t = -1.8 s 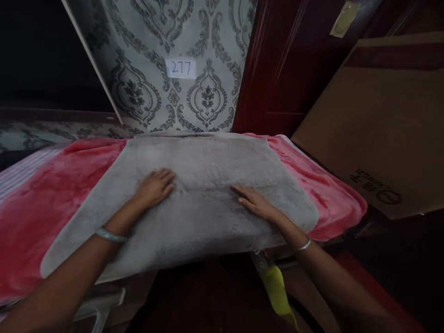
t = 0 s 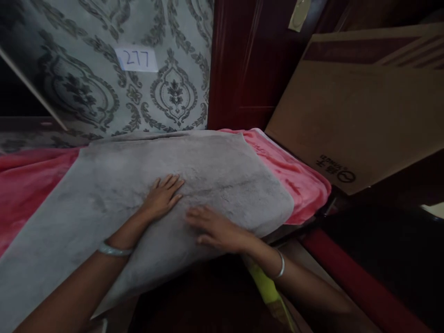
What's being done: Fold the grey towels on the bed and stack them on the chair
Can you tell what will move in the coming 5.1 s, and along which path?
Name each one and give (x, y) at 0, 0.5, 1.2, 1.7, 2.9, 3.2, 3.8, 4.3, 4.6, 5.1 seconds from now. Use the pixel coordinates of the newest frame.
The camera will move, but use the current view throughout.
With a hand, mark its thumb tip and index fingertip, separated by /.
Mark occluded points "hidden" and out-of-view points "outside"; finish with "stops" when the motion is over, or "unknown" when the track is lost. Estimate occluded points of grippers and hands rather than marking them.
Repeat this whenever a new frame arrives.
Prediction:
left hand: (181, 194)/(184, 181) (179, 193)/(182, 181) (179, 193)/(182, 182) (175, 191)/(177, 179) (170, 187)/(169, 176) (168, 188)/(165, 176) unknown
right hand: (194, 237)/(184, 214) (229, 188)/(228, 176) (242, 177)/(246, 167) (215, 173)/(212, 164) (186, 215)/(178, 202) (212, 185)/(209, 173) (212, 186)/(209, 175) (214, 187)/(209, 175) (214, 187)/(210, 176) (201, 195)/(199, 181)

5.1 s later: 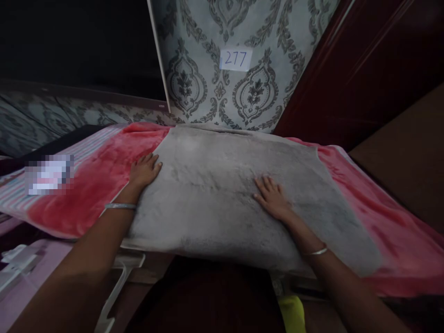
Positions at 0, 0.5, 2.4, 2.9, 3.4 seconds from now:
right hand: (251, 194)/(251, 180) (186, 242)/(178, 215) (297, 196)/(299, 184) (245, 191)/(248, 176) (190, 219)/(181, 203)

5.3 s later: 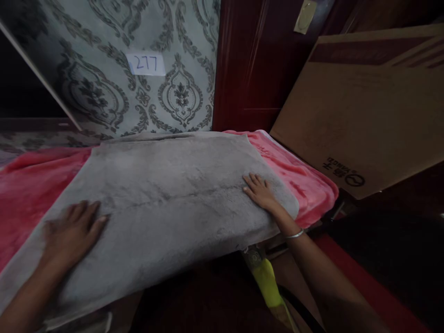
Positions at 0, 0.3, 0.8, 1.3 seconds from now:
grey towel: (177, 196) (177, 196) (184, 197) (186, 200)
left hand: (98, 217)/(99, 200) (144, 204)/(148, 189) (69, 202)/(64, 199) (53, 218)/(54, 218)
right hand: (243, 187)/(243, 177) (225, 182)/(223, 172) (252, 170)/(257, 166) (269, 175)/(275, 174)

